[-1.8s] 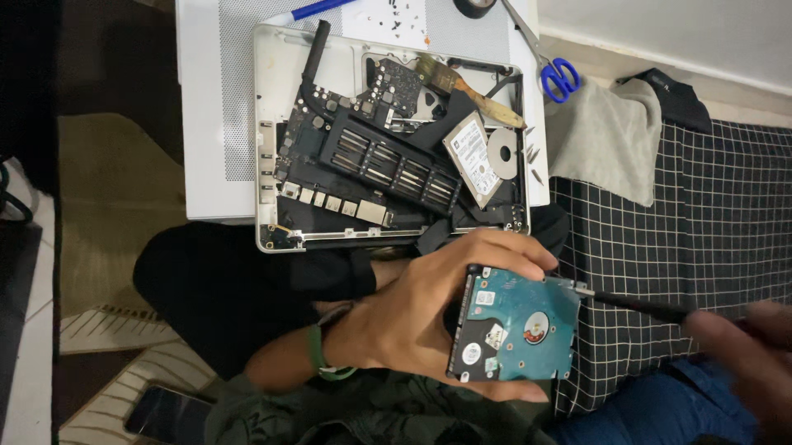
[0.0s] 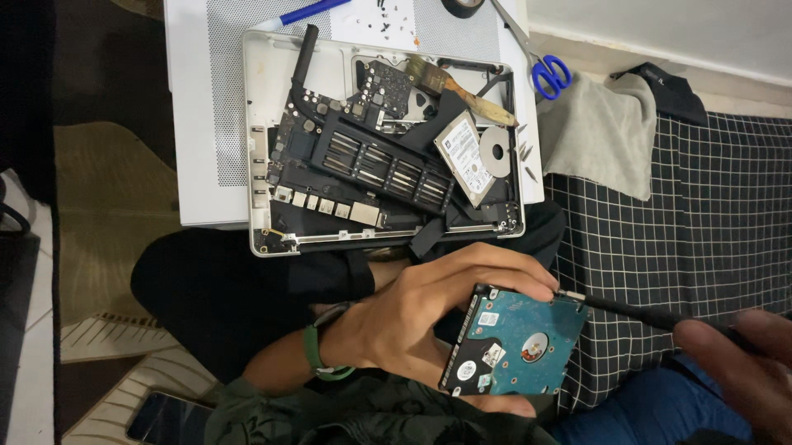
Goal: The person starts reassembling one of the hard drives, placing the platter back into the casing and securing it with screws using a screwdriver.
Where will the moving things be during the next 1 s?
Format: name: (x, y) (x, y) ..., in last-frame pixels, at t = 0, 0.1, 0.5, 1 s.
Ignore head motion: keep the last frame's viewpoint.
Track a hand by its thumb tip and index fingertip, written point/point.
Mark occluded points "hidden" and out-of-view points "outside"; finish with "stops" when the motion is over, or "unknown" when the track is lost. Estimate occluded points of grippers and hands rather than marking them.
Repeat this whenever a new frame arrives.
hard drive with teal circuit board: (515, 342) (513, 339) (512, 327) (514, 311)
black precision screwdriver: (656, 318) (665, 314) (707, 299) (637, 282)
left hand: (519, 414)/(543, 292) (519, 412)/(540, 288) (516, 406)/(532, 276) (529, 386)/(543, 261)

